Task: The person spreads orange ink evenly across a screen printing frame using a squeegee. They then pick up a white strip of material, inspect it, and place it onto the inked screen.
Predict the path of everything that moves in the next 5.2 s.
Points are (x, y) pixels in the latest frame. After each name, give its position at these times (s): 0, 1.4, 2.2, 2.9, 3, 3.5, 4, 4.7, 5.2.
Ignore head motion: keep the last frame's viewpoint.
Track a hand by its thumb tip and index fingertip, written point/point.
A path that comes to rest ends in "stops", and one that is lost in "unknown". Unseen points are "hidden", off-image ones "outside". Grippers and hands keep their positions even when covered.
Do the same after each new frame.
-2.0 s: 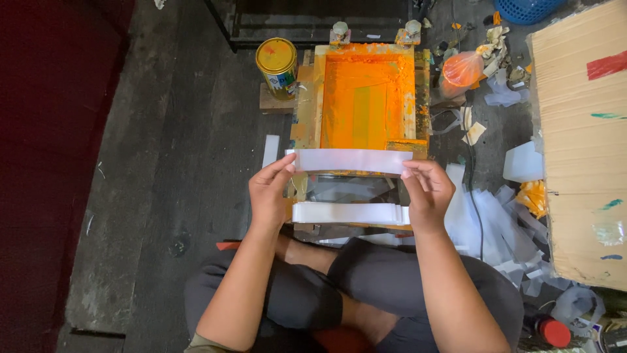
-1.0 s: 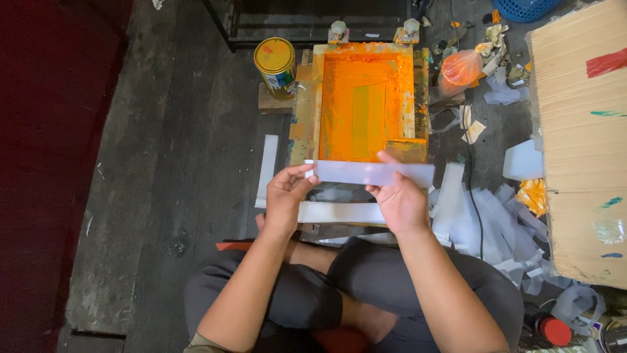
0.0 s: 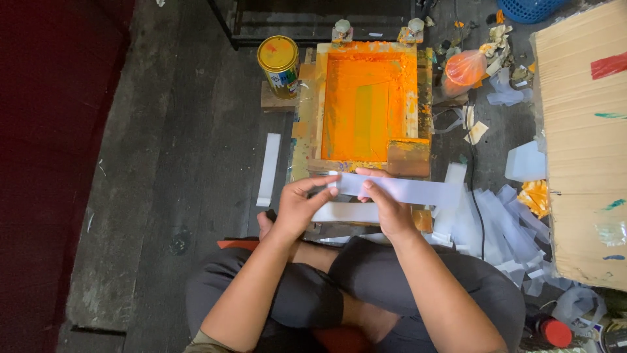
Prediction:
white translucent strip: (394, 189) (326, 169) (297, 192) (300, 204) (300, 203) (311, 182) (338, 195) (333, 191) (330, 194)
left hand: (341, 191)/(338, 177) (273, 160)/(261, 150) (327, 189)/(327, 157) (334, 190)/(345, 166) (334, 189)/(348, 174) (328, 175)/(322, 175) (289, 198)/(290, 198) (284, 200)/(283, 191) (277, 197)/(278, 195)
right hand: (367, 184)/(359, 172) (384, 174)/(376, 161) (355, 196)/(350, 178) (343, 206)/(343, 190) (344, 204)/(344, 188) (367, 186)/(367, 169) (397, 206)/(397, 188) (389, 197)/(392, 177) (386, 195)/(388, 184)

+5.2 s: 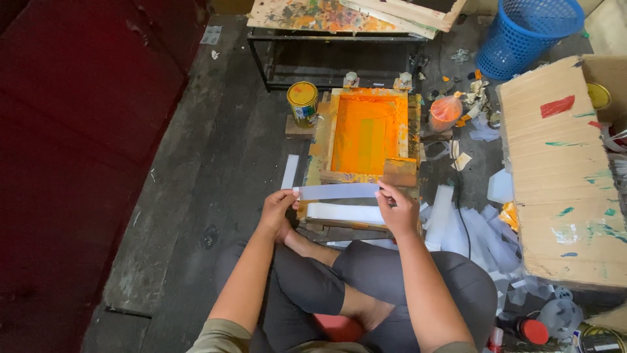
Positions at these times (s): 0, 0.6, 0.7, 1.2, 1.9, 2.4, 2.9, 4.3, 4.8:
white translucent strip: (337, 191) (315, 183) (302, 173) (279, 170) (279, 173) (280, 178) (282, 179) (287, 181) (287, 181)
left hand: (296, 193)/(297, 192) (280, 195)/(277, 191) (272, 194)/(269, 189) (268, 199)/(269, 194) (271, 199)/(271, 198) (271, 199)/(275, 202) (276, 202)/(278, 203) (290, 178)/(267, 156) (335, 234)/(335, 192)
right hand: (379, 193)/(380, 183) (358, 179)/(355, 169) (340, 167)/(337, 155) (291, 143)/(286, 140) (284, 147)/(284, 148) (285, 153)/(286, 151) (285, 158)/(286, 153) (333, 216)/(332, 181) (366, 237)/(365, 198)

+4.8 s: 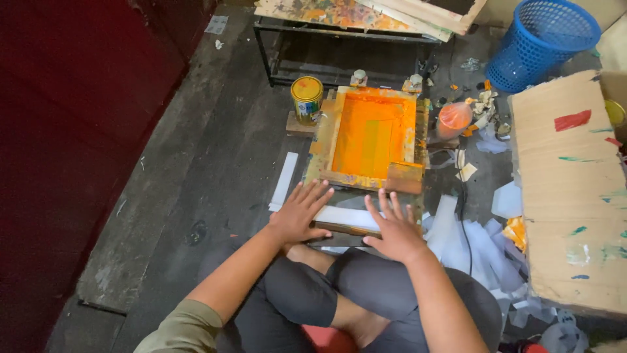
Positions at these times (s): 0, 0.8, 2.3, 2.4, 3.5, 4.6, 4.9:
white translucent strip: (349, 218) (349, 218) (349, 211) (351, 209) (364, 182) (349, 188) (361, 193)
left hand: (332, 235)/(335, 190) (331, 225)/(330, 204) (331, 218)/(332, 201) (331, 217)/(332, 200) (330, 180)/(324, 162) (311, 189)/(304, 173) (322, 192)/(317, 180)
right hand: (365, 241)/(367, 199) (371, 229)/(367, 210) (375, 220)/(371, 204) (376, 219)/(371, 202) (381, 178)/(375, 172) (379, 192)/(373, 196) (405, 208)/(399, 204)

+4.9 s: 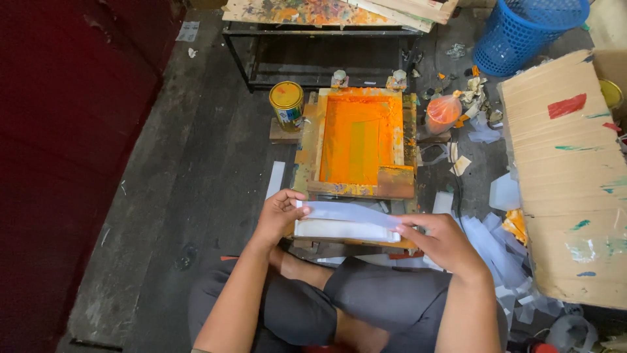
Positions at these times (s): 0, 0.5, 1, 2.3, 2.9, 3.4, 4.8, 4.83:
white translucent strip: (350, 212) (340, 203) (340, 191) (330, 201) (341, 196) (340, 188) (349, 192) (349, 192)
left hand: (310, 210)/(304, 197) (297, 197)/(295, 185) (267, 200)/(301, 184) (311, 195)/(306, 199) (299, 191)/(298, 187) (293, 192)/(297, 187) (301, 194)/(295, 183) (302, 194)/(296, 183)
right hand: (397, 229)/(391, 222) (387, 206)/(381, 200) (389, 202)/(385, 190) (374, 206)/(374, 199) (388, 198)/(386, 194) (390, 199)/(387, 196) (389, 197)/(403, 186) (390, 197)/(404, 185)

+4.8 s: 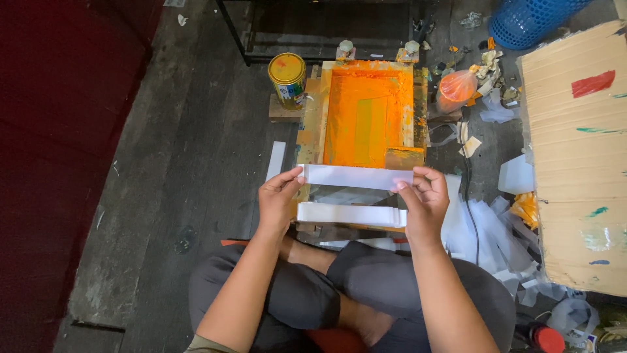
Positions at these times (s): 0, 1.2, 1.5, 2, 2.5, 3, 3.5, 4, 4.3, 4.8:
white translucent strip: (356, 176) (378, 199) (392, 208) (399, 214) (395, 210) (376, 204) (338, 194) (330, 189) (328, 187) (323, 185)
left hand: (304, 178)/(298, 166) (324, 192)/(321, 178) (336, 206)/(336, 190) (342, 216)/(345, 203) (337, 206)/(339, 196) (320, 186)/(318, 186) (283, 173)/(284, 177) (280, 171)/(274, 174) (281, 172)/(273, 174) (277, 189)/(304, 158)
right hand: (399, 183)/(415, 170) (374, 202)/(369, 177) (362, 206)/(356, 184) (352, 206)/(345, 188) (357, 203)/(352, 189) (361, 202)/(358, 189) (365, 200)/(362, 186) (372, 196)/(367, 182) stops

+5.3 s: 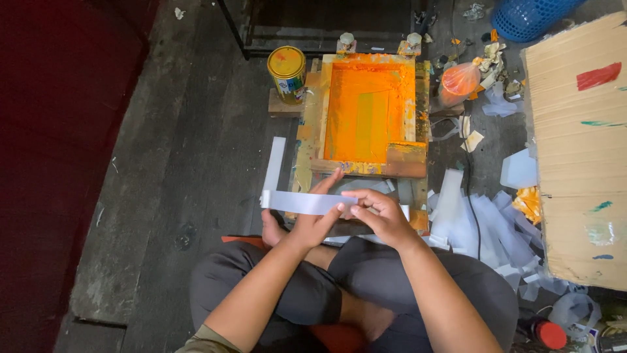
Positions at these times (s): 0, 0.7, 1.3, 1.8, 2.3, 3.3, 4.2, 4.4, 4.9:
white translucent strip: (311, 204) (314, 201) (336, 186) (348, 180) (351, 176) (354, 172) (358, 170) (356, 173) (361, 171)
left hand: (343, 205)/(340, 171) (344, 202)/(348, 201) (318, 181)/(318, 174) (308, 171)/(316, 170) (304, 170)/(303, 170) (299, 177)/(303, 164) (308, 179)/(305, 160) (305, 175)/(303, 161) (306, 178)/(301, 168)
right hand: (352, 211)/(343, 195) (352, 208)/(344, 191) (388, 188)/(381, 176) (401, 182)/(398, 172) (403, 178)/(399, 170) (406, 180)/(402, 172) (408, 181)/(407, 165) (411, 179)/(408, 164) (433, 183)/(422, 151)

